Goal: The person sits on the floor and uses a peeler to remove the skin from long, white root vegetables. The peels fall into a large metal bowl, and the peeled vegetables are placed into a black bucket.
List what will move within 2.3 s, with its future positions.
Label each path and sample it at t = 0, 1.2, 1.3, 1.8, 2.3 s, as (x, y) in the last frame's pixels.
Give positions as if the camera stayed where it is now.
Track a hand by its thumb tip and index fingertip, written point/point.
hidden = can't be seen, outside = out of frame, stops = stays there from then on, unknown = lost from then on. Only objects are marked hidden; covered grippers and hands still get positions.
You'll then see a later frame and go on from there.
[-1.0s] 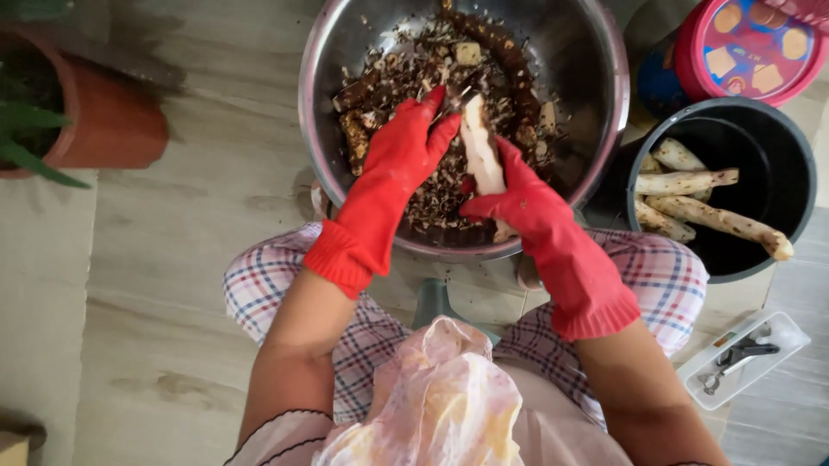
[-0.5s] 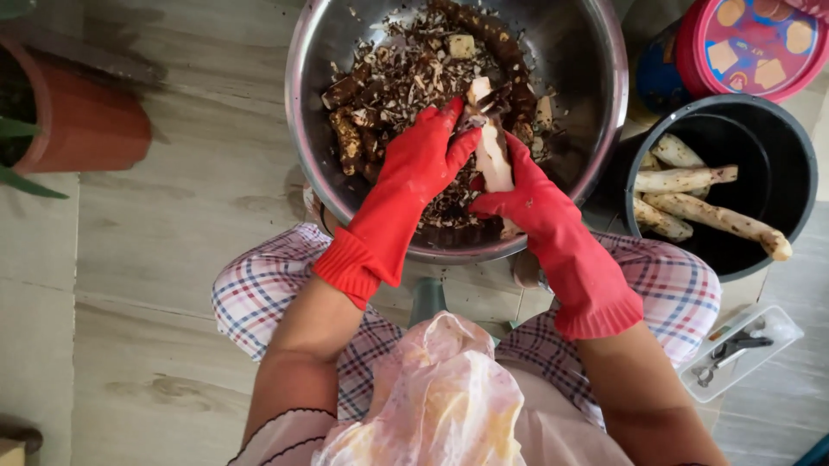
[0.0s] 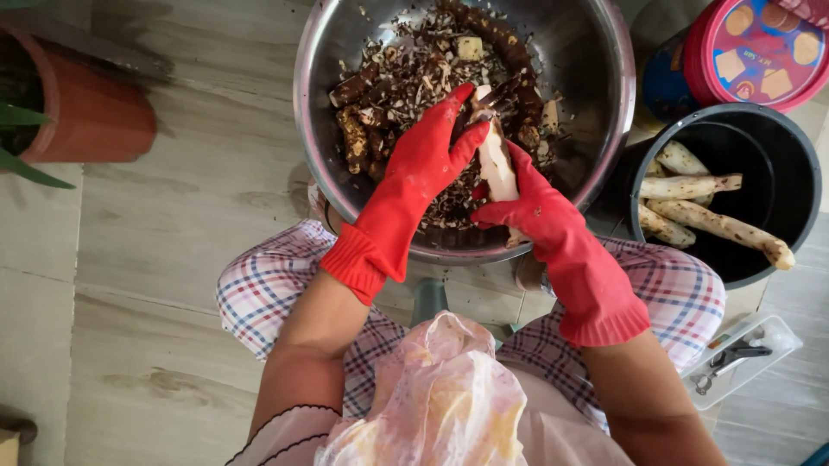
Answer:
metal vegetable peeler: (483, 104) (465, 117) (468, 116) (466, 114) (474, 102)
right hand: (482, 219)/(498, 143) (499, 229)/(489, 151) (499, 228)/(490, 151) (489, 233)/(493, 148) (490, 239)/(490, 153)

